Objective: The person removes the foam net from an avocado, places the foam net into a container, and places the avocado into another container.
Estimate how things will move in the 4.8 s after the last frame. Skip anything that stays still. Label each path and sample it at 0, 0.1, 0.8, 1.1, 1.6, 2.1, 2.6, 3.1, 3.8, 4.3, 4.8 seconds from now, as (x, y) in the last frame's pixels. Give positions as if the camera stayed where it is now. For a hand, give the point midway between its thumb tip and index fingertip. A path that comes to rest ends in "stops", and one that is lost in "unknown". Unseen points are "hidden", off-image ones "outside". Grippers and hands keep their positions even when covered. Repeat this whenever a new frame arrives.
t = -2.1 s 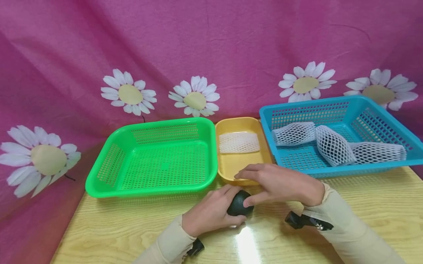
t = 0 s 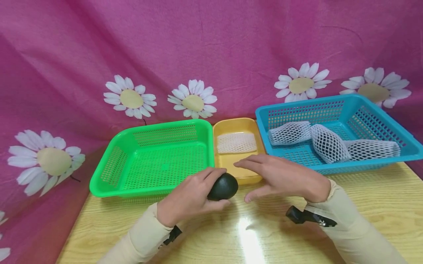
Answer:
dark avocado: (222, 187) (221, 186) (210, 175) (204, 170) (194, 165) (186, 161) (185, 162) (188, 162) (192, 164) (194, 166) (194, 167)
left hand: (230, 185) (228, 183) (218, 174) (213, 169) (203, 163) (195, 159) (194, 161) (196, 161) (201, 163) (203, 165) (203, 167)
right hand: (240, 179) (240, 179) (240, 177) (240, 176) (239, 173) (235, 172) (232, 172) unknown

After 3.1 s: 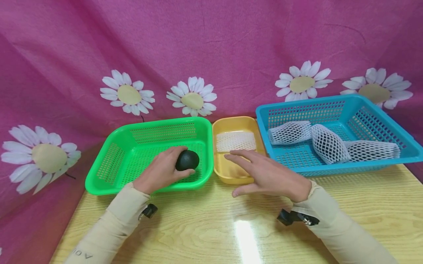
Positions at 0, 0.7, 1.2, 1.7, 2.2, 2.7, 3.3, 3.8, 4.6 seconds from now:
dark avocado: (186, 161) (192, 162) (194, 164) (195, 165) (195, 166) (195, 167) (194, 173) stops
left hand: (195, 159) (200, 161) (201, 164) (201, 166) (201, 167) (201, 168) (198, 164) (195, 163) (194, 157)

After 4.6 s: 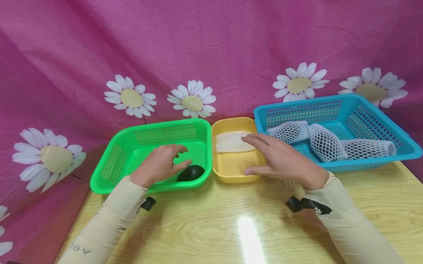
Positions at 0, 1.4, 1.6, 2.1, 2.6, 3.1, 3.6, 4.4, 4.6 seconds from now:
left hand: (193, 157) (206, 164) (207, 165) (213, 163) (217, 163) (220, 162) (222, 161) (228, 162) (232, 163)
right hand: (245, 154) (256, 149) (260, 149) (269, 144) (279, 142) (289, 140) (302, 136) (314, 137) (318, 136)

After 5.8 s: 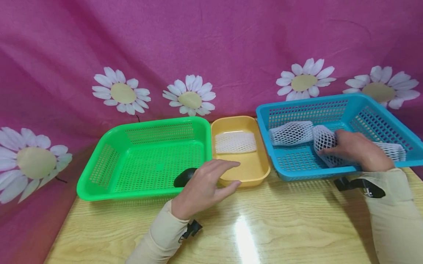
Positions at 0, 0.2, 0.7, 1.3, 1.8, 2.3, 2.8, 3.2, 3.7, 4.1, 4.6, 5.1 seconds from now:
dark avocado: (329, 145) (328, 146) (324, 149) (325, 149) (330, 143) (336, 135) (340, 132) (337, 131) (319, 141) (311, 147) (302, 157) (297, 169)
white foam net: (327, 143) (326, 145) (321, 148) (321, 147) (327, 141) (334, 134) (339, 132) (336, 131) (319, 142) (310, 148) (302, 159) (296, 172)
left hand: (242, 173) (243, 173) (243, 174) (243, 175) (243, 175) (242, 175) (242, 177) (242, 177) (241, 177) (241, 179) (240, 180) (240, 182)
right hand: (328, 147) (327, 149) (318, 147) (317, 147) (321, 140) (325, 132) (324, 129) (321, 129) (305, 135) (296, 140) (288, 148) (280, 157)

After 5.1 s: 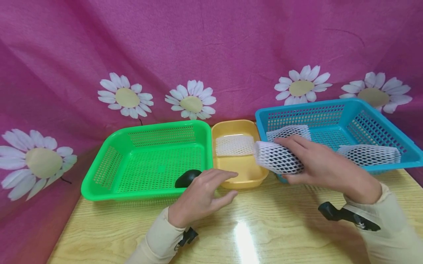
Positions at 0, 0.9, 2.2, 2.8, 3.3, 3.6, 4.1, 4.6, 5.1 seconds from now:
dark avocado: (285, 159) (273, 179) (257, 204) (254, 208) (251, 210) (249, 210) (246, 210) stops
white foam net: (281, 158) (269, 178) (253, 203) (250, 208) (248, 209) (246, 210) stops
left hand: (239, 182) (238, 187) (233, 195) (235, 201) (236, 205) (236, 206) stops
right hand: (278, 158) (267, 176) (252, 202) (248, 207) (247, 210) (246, 209) (243, 208) stops

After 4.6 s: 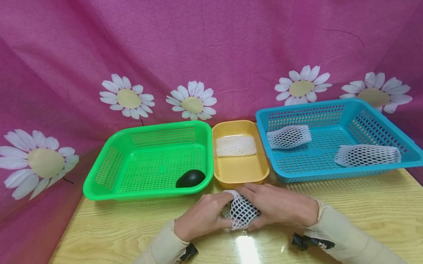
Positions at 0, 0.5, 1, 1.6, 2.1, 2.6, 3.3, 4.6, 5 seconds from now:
dark avocado: (245, 211) (245, 211) (245, 210) (241, 209) (238, 208) (238, 209) (238, 209) (236, 209) (234, 211)
right hand: (241, 208) (242, 208) (244, 208) (248, 205) (250, 203) (249, 203) (239, 204) (246, 201) (252, 205)

